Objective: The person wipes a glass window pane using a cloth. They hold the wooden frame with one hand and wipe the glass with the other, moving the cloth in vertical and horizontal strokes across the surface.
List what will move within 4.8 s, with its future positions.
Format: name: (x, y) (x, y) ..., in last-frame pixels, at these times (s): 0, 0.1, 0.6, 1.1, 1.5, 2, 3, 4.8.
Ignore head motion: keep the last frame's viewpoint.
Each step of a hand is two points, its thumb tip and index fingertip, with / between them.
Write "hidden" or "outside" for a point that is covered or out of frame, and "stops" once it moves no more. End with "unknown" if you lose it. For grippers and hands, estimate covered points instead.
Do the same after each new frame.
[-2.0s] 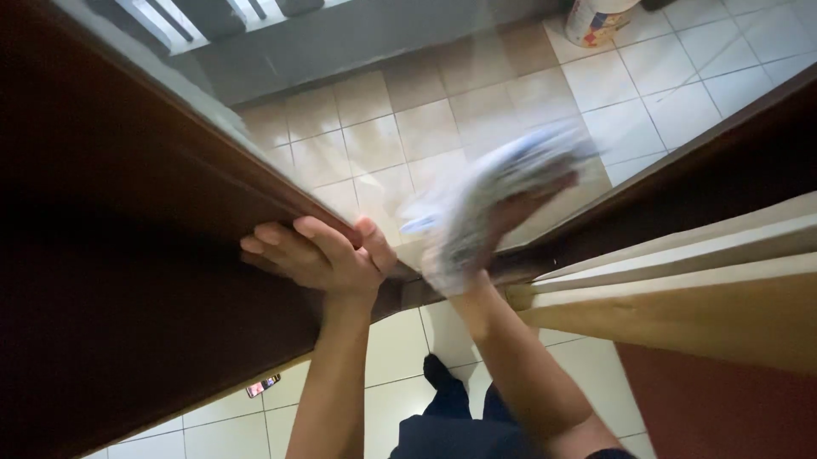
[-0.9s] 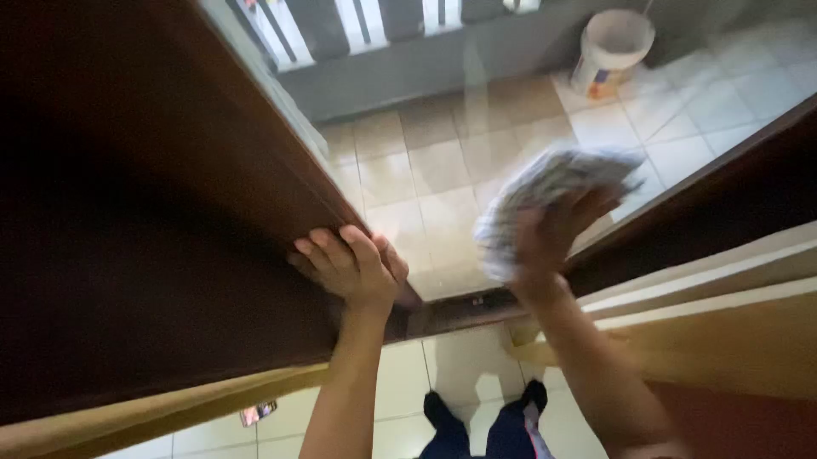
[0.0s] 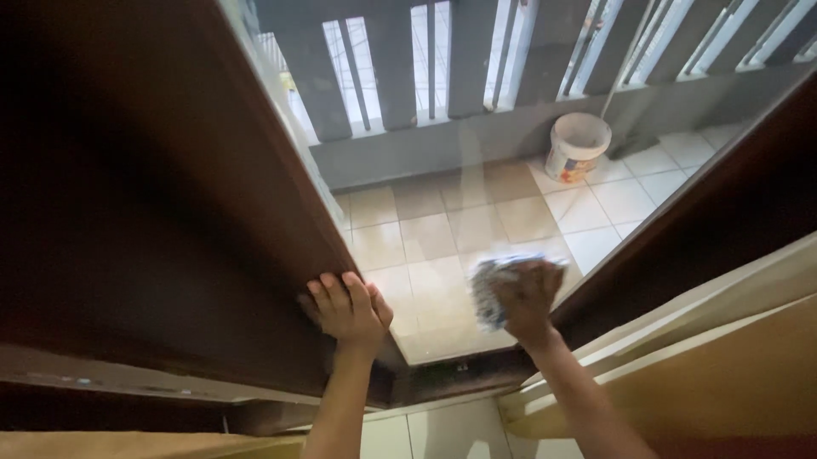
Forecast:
blue and white checked cloth: (508, 287) (565, 236) (534, 278) (500, 285) (542, 218) (604, 193) (419, 298) (535, 168)
left hand: (369, 287)/(347, 270) (368, 285)/(346, 269) (368, 286)/(347, 270) (366, 287)/(344, 271) (364, 287)/(342, 271) (365, 291)/(343, 274) (365, 290)/(346, 270) (385, 330)/(346, 274)
right hand: (493, 282)/(508, 281) (537, 234)/(590, 223) (537, 264)/(543, 253) (492, 297)/(495, 278) (530, 223)/(569, 187) (564, 217)/(644, 178) (432, 301)/(412, 285) (505, 185)/(553, 147)

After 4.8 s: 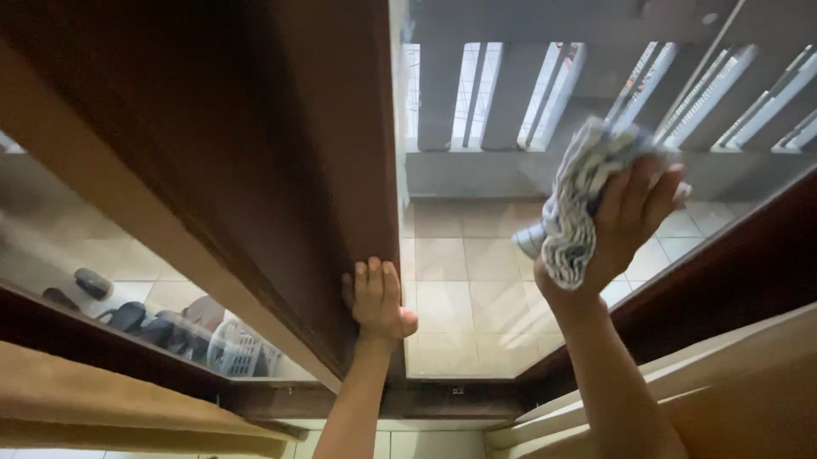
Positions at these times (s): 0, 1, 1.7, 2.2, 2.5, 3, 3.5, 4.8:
blue and white checked cloth: (590, 194) (545, 293) (562, 279) (541, 274) (636, 260) (584, 304) (663, 231) (518, 296)
left hand: (416, 323)/(389, 265) (416, 305)/(388, 264) (406, 293)/(394, 268) (407, 294)/(404, 280) (405, 295)/(384, 267) (407, 292)/(386, 262) (408, 294)/(398, 271) (411, 302)/(388, 263)
right hand: (558, 205)/(610, 177) (559, 282)/(577, 264) (545, 285)/(583, 262) (554, 270)/(572, 251) (587, 275)/(672, 242) (565, 296)/(614, 285) (620, 234)/(704, 218) (544, 287)/(544, 274)

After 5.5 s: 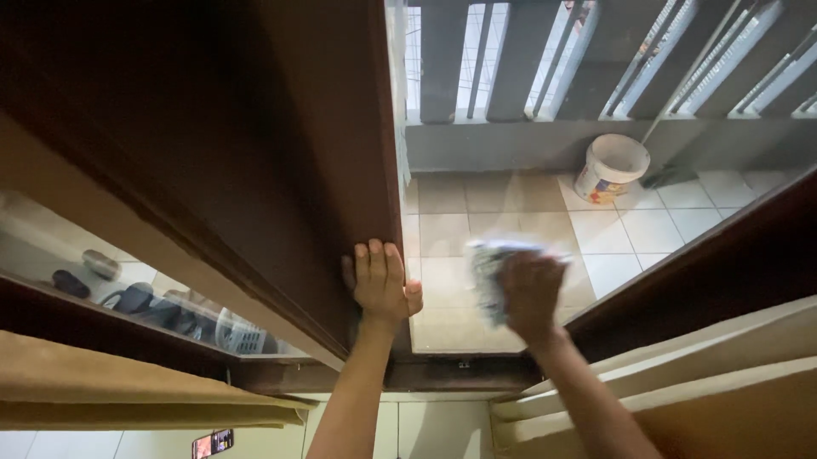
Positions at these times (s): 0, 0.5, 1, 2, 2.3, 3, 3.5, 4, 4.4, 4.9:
blue and white checked cloth: (506, 275) (506, 249) (689, 209) (469, 244) (565, 234) (491, 290) (673, 205) (680, 228) (603, 256) (662, 217)
right hand: (510, 278)/(517, 257) (528, 241)/(535, 223) (633, 229)/(645, 221) (489, 238)/(492, 218) (590, 211)/(600, 199) (496, 290)/(488, 275) (647, 225)/(717, 180) (626, 237)/(704, 216) (586, 242)/(644, 228) (608, 232)/(640, 228)

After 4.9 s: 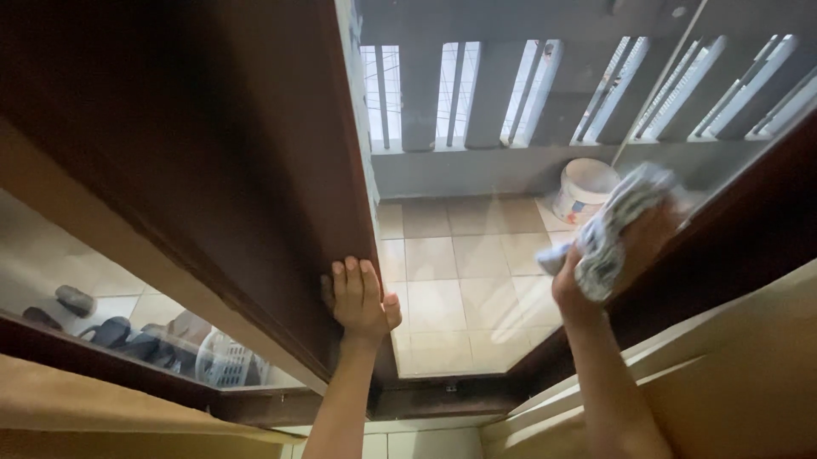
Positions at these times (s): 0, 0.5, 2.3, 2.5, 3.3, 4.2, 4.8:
blue and white checked cloth: (615, 227) (498, 300) (580, 212) (798, 50) (782, 35) (552, 181) (651, 62)
left hand: (392, 296)/(366, 263) (391, 294)/(368, 261) (391, 290)/(369, 258) (392, 290)/(370, 260) (392, 288)/(357, 258) (368, 199)/(326, 155) (378, 200)/(333, 156)
right hand: (570, 243)/(597, 238) (487, 313)/(494, 284) (655, 180)/(631, 175) (718, 103)/outside (729, 86)/outside (518, 200)/(572, 151) (671, 69)/(743, 27)

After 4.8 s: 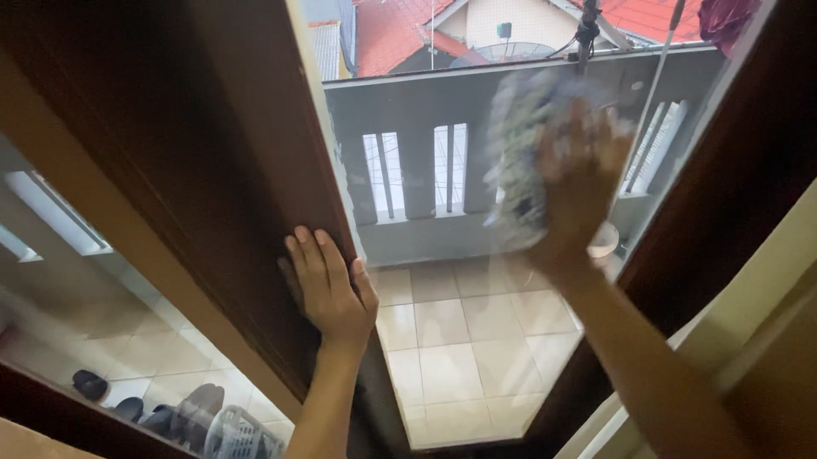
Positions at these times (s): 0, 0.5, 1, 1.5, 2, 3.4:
blue and white checked cloth: (539, 153) (582, 181) (477, 248) (439, 197) (480, 172) (483, 242)
right hand: (553, 157)/(590, 129) (538, 209)/(589, 157) (476, 234)/(468, 226) (428, 209)/(429, 174) (438, 207)/(474, 154) (462, 249)/(470, 220)

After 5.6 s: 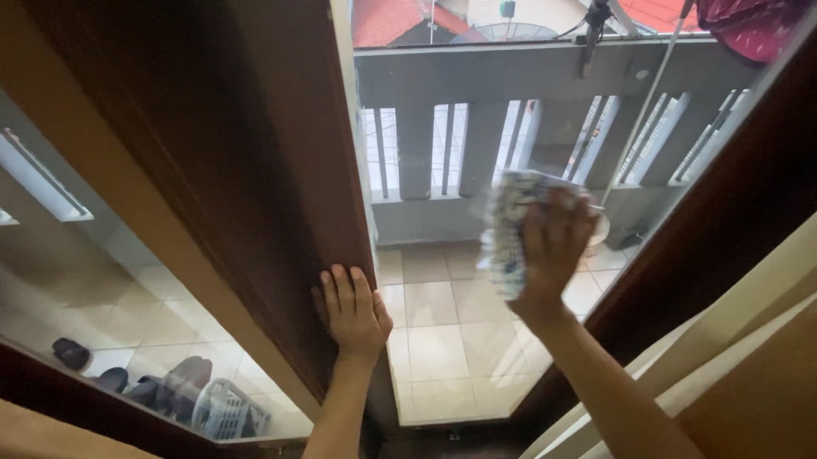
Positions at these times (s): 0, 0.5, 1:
blue and white checked cloth: (526, 229) (510, 290) (455, 278)
right hand: (528, 240)/(535, 209) (510, 293)/(500, 273) (440, 295)/(456, 262)

